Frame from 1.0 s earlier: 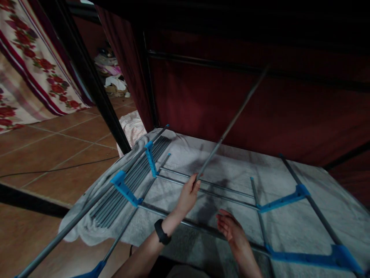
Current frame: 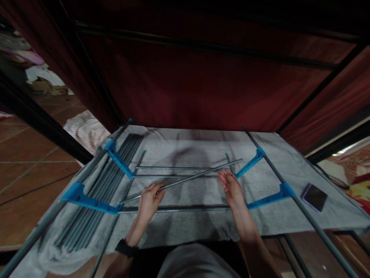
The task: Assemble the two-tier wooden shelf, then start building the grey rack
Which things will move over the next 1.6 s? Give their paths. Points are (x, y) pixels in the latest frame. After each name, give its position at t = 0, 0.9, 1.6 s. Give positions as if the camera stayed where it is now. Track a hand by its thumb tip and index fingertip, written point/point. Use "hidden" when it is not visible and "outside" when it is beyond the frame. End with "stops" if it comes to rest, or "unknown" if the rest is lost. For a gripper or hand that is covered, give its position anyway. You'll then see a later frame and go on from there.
grey metal rod: (183, 181) (186, 188) (189, 191)
left hand: (165, 189)/(165, 187) (166, 194)/(168, 193) (170, 196)/(167, 194)
right hand: (226, 175)/(227, 172) (236, 181)/(235, 183) (246, 183)/(238, 185)

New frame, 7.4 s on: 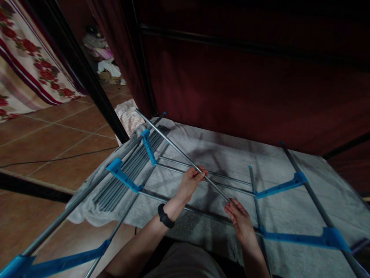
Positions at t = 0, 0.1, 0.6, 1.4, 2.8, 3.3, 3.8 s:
grey metal rod: (186, 158) (185, 157) (187, 154) (194, 144) (229, 140) (210, 159) (203, 172)
left hand: (207, 173)/(204, 170) (207, 174)/(204, 170) (205, 175)/(203, 167) (207, 170)/(205, 164) (205, 168)/(204, 166) (194, 171)/(194, 168) (188, 175)/(189, 174)
right hand: (231, 205)/(232, 201) (229, 205)/(229, 202) (220, 207)/(221, 206) (210, 204)/(209, 202) (208, 203)/(205, 202) (209, 202)/(206, 202) (229, 193)/(225, 190)

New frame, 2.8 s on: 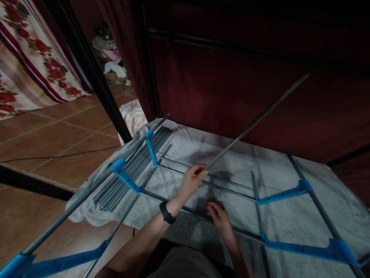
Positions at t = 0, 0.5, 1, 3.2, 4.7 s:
grey metal rod: (232, 144) (213, 162) (205, 175) (204, 186) (206, 189)
left hand: (208, 171)/(206, 169) (196, 173)/(196, 171) (190, 177)/(191, 177) (196, 190)/(203, 186) (185, 182)/(192, 182)
right hand: (209, 207)/(206, 206) (210, 206)/(207, 205) (231, 197)/(227, 194) (255, 211)/(253, 210) unknown

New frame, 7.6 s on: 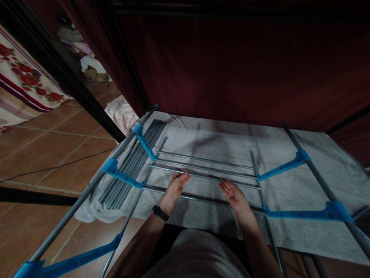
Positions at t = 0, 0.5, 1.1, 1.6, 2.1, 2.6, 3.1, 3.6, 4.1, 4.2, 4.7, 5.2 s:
left hand: (188, 174)/(184, 175) (187, 172)/(182, 175) (182, 171)/(179, 175) (166, 170)/(167, 169) (162, 169)/(162, 168) (154, 170)/(157, 167) (149, 170)/(155, 168) (150, 169)/(154, 167) (154, 168)/(156, 167) (155, 167)/(157, 167) (162, 168)/(163, 169) (179, 170)/(177, 171)
right hand: (227, 182)/(228, 182) (231, 183)/(232, 182) (233, 183)/(234, 182) (237, 184)/(237, 183) unknown

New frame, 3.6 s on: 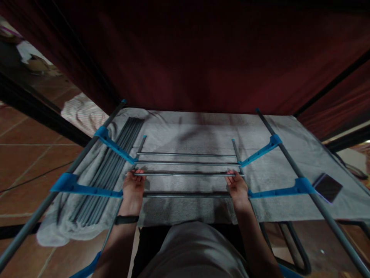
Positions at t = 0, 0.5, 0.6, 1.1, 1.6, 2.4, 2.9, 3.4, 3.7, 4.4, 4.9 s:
grey metal rod: (184, 175) (187, 175) (189, 175) (193, 174) stops
left hand: (130, 174)/(134, 172) (134, 172)/(135, 171) (135, 172)/(137, 171) (143, 171)/(144, 172) (162, 170)/(160, 172) (176, 175)/(172, 173) (178, 175)/(173, 174) (178, 174)/(172, 174) (178, 173)/(173, 174) (180, 173)/(176, 173) (182, 174)/(178, 173)
right hand: (235, 173)/(236, 173) (237, 174)/(238, 176) (239, 174)/(239, 176) (234, 173)/(235, 172) (224, 172)/(225, 174) (224, 173)/(224, 173) (226, 176)/(226, 177) stops

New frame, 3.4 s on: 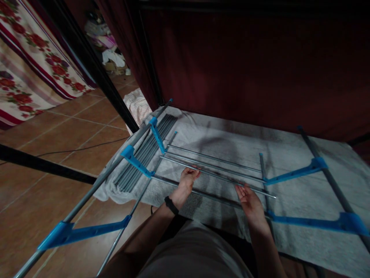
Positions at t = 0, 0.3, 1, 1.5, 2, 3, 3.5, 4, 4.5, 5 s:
grey metal rod: (212, 175) (212, 174) (213, 174) (213, 173) (213, 173) (213, 171) (207, 170) (212, 172) (208, 170) (210, 165)
left hand: (201, 171)/(195, 170) (201, 170)/(196, 170) (203, 171)/(199, 170) (205, 172)/(201, 170) (206, 171)/(202, 170) (208, 171)/(204, 170) (203, 167)/(197, 170) (206, 170)/(202, 170) (203, 166)/(199, 168) (212, 162)/(209, 163)

